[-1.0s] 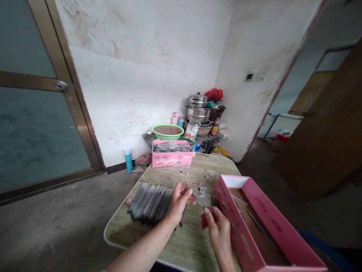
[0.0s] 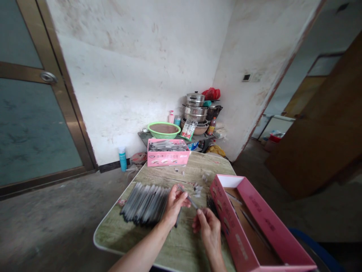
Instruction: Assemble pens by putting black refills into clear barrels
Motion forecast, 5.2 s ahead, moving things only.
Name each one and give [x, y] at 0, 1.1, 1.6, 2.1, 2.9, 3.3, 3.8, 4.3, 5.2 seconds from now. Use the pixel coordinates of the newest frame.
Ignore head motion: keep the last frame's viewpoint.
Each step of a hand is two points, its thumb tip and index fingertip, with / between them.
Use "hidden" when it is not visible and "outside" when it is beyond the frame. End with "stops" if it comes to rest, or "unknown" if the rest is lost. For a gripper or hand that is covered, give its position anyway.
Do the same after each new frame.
clear pen with black refill: [192, 202] [192, 205] [193, 204] [203, 197] [205, 198] [196, 201] [192, 202] stops
small clear end plug: hidden hidden hidden hidden [196, 193] [185, 184] [183, 185] [183, 186] hidden
left hand: [187, 193]/[183, 189] [186, 196]/[183, 192] [190, 200]/[190, 194] [195, 202]/[196, 197] [195, 197]/[199, 193] [185, 184]/[185, 184] [183, 184]/[183, 183] [182, 183]/[183, 187] [185, 184]/[186, 188]
right hand: [200, 209]/[197, 219] [201, 212]/[196, 221] [200, 213]/[195, 222] [208, 213]/[203, 222] [210, 215]/[205, 224] [203, 216]/[199, 227] stops

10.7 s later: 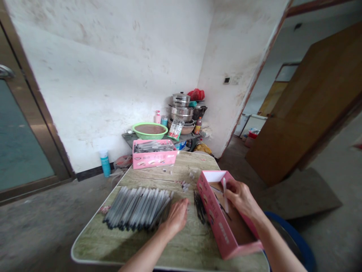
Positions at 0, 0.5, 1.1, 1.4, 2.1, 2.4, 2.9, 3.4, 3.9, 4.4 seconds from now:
clear pen barrel: [225, 194] [205, 191] [198, 192] [192, 195] [181, 189] [183, 191] [179, 193] [175, 193] stops
left hand: [186, 213]/[192, 206] [184, 203]/[184, 198] [188, 205]/[190, 198] [187, 206]/[189, 200] [181, 197]/[181, 191] [183, 203]/[181, 186] [183, 201]/[183, 199] [178, 197]/[179, 193] [182, 201]/[182, 197] [183, 202]/[183, 199]
right hand: [226, 192]/[226, 194] [208, 188]/[208, 190] [202, 189]/[200, 191] [195, 189]/[195, 194] [179, 218]/[177, 225] [184, 206]/[183, 212] [190, 210]/[188, 217] [208, 236]/[203, 235] [206, 227]/[202, 226] [198, 216]/[197, 215]

